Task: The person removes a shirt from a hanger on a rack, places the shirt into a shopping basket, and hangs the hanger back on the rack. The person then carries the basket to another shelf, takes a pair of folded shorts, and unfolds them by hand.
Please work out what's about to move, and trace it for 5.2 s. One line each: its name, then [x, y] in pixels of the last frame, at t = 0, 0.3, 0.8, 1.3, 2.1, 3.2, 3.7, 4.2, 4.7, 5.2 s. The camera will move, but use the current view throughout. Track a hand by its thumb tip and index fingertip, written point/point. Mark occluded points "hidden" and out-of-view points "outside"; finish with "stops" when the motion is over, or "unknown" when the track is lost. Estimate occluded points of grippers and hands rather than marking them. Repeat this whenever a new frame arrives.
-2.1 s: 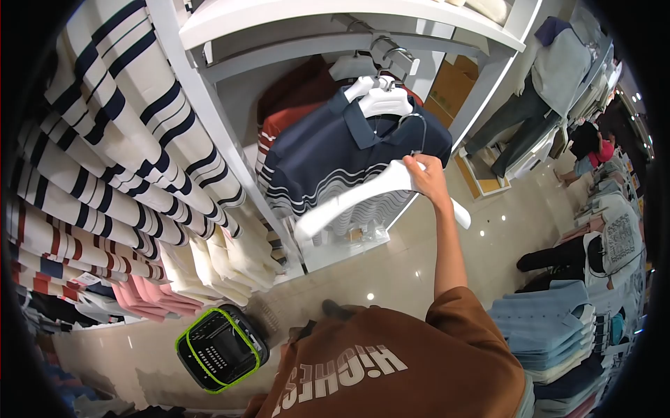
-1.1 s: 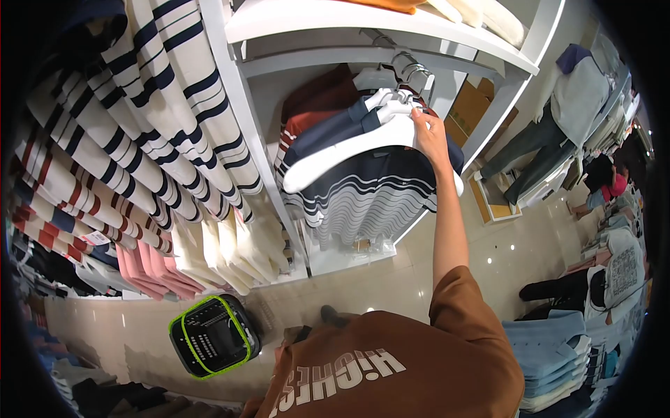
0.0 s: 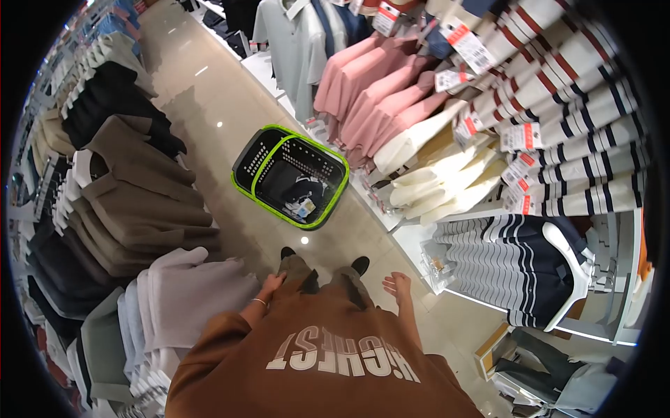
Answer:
black shopping basket with green handles: [290, 177] [290, 177] [290, 177] [290, 177] [291, 180] [270, 164] [263, 153] [257, 137] [255, 125] [254, 121]
left hand: [285, 273]/[279, 280] [267, 266]/[260, 274] [273, 253]/[252, 247] [261, 261]/[240, 254] [268, 255]/[249, 253] [261, 241]/[247, 241] [253, 225]/[245, 226] [248, 201]/[238, 201] [223, 188]/[222, 190] [209, 170]/[209, 176]
right hand: [393, 275]/[391, 274] [351, 281]/[350, 280] [337, 243]/[337, 244] [320, 219]/[328, 218] [322, 208]/[324, 211] [275, 193]/[273, 198] [257, 173]/[258, 180] [245, 145]/[241, 154] [243, 136]/[242, 143] [243, 137]/[242, 139]

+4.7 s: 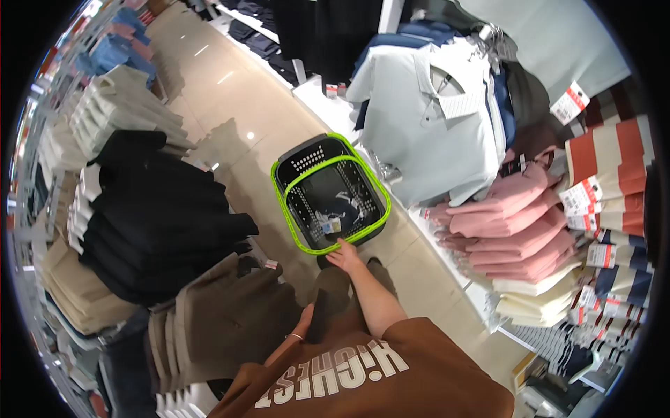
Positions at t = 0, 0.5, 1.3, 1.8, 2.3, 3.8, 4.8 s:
pink polo shirt on a white hanger: hidden hidden hidden hidden [562, 263] [546, 251] [552, 262]
left hand: [326, 310]/[321, 307] [311, 301]/[308, 303] [318, 302]/[308, 304] [347, 316]/[348, 309] [371, 327]/[374, 320] [397, 311]/[399, 302] [378, 304]/[368, 305]
right hand: [338, 239]/[334, 242] [337, 237]/[333, 236] [398, 280]/[395, 279] [436, 271]/[432, 271] [553, 253]/[568, 251] [547, 251]/[554, 251] [545, 280]/[550, 280]

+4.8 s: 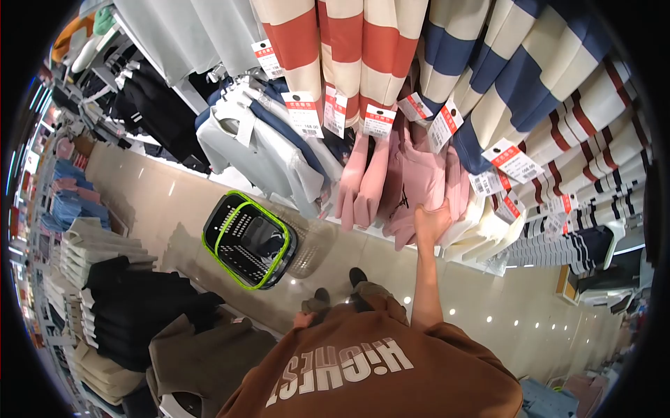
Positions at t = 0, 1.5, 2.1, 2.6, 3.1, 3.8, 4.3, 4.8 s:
pink polo shirt on a white hanger: [421, 183] [312, 305] [280, 310] [266, 291] [264, 281] [266, 282] stops
left hand: [315, 313]/[310, 317] [227, 272]/[236, 231] [220, 282]/[217, 262] [258, 307]/[255, 298] [277, 302]/[272, 288] [283, 317]/[287, 315] [270, 328]/[274, 334] [257, 304]/[272, 321]
right hand: [423, 205]/[437, 200] [393, 370]/[398, 347] [348, 328]/[350, 314] [323, 337]/[322, 318] [305, 336]/[306, 315] [308, 340]/[308, 324] [315, 331]/[317, 315] [312, 333]/[316, 317]

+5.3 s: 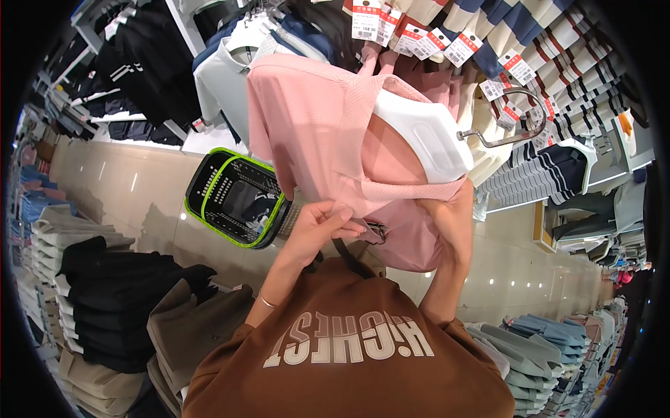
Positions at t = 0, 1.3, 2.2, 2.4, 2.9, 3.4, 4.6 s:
pink polo shirt on a white hanger: [351, 157] [323, 171] [347, 157] [348, 158] [351, 161] [350, 161] [330, 168]
left hand: [344, 207]/[354, 213] [325, 193]/[330, 193] [329, 197]/[340, 198] [326, 197]/[336, 203] [333, 201]/[340, 203] [338, 204]/[343, 199] [346, 196]/[348, 206]
right hand: [417, 191]/[419, 170] [397, 200]/[397, 186] [403, 195]/[413, 170] [404, 197]/[413, 174] [407, 197]/[414, 179] [407, 197]/[412, 180] [394, 200]/[397, 184]

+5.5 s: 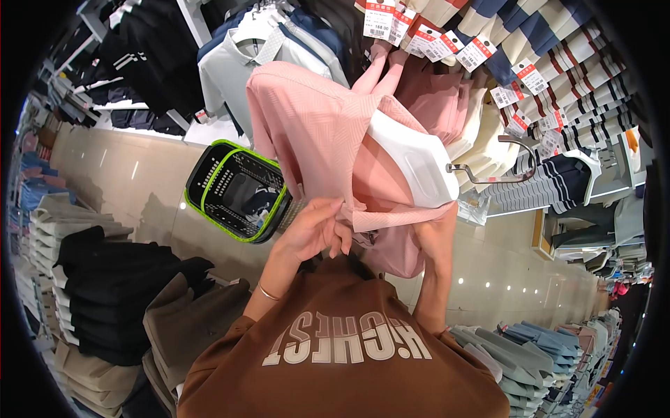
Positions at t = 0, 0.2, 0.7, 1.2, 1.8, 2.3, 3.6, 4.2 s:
left hand: [334, 197]/[360, 211] [335, 206]/[358, 211] [347, 217]/[353, 206] [346, 215]/[350, 207] [340, 201]/[351, 203] [346, 207]/[353, 202] [345, 205]/[339, 183] [349, 206]/[338, 199]
right hand: [400, 206]/[421, 174] [400, 205]/[418, 173] [397, 203]/[410, 175] [392, 203]/[405, 175] [397, 201]/[411, 174] [398, 203]/[410, 177] [396, 219]/[419, 177] [403, 219]/[425, 181]

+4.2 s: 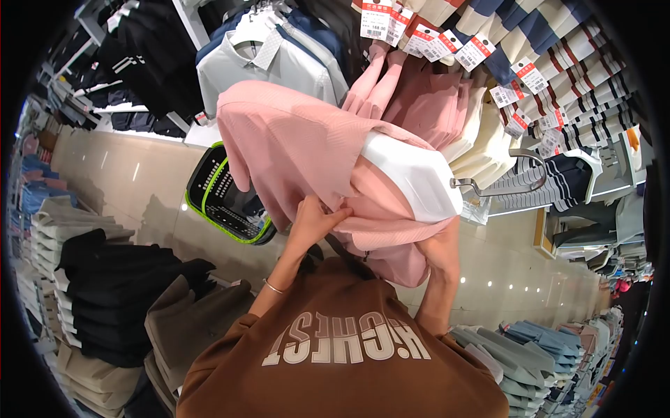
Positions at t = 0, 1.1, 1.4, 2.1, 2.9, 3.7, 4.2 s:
pink polo shirt on a white hanger: [335, 172] [361, 160] [359, 160] [361, 165] [365, 169] [356, 171] [383, 164]
left hand: [348, 209]/[337, 202] [327, 206]/[333, 220] [327, 200]/[332, 221] [335, 205]/[338, 228] [355, 220]/[353, 231] [349, 238]/[356, 233] [349, 237]/[349, 238]
right hand: [400, 222]/[423, 183] [419, 208]/[440, 177] [420, 206]/[445, 176] [422, 211]/[441, 180] [421, 216]/[443, 184] [416, 217]/[436, 185] [438, 209]/[459, 185]

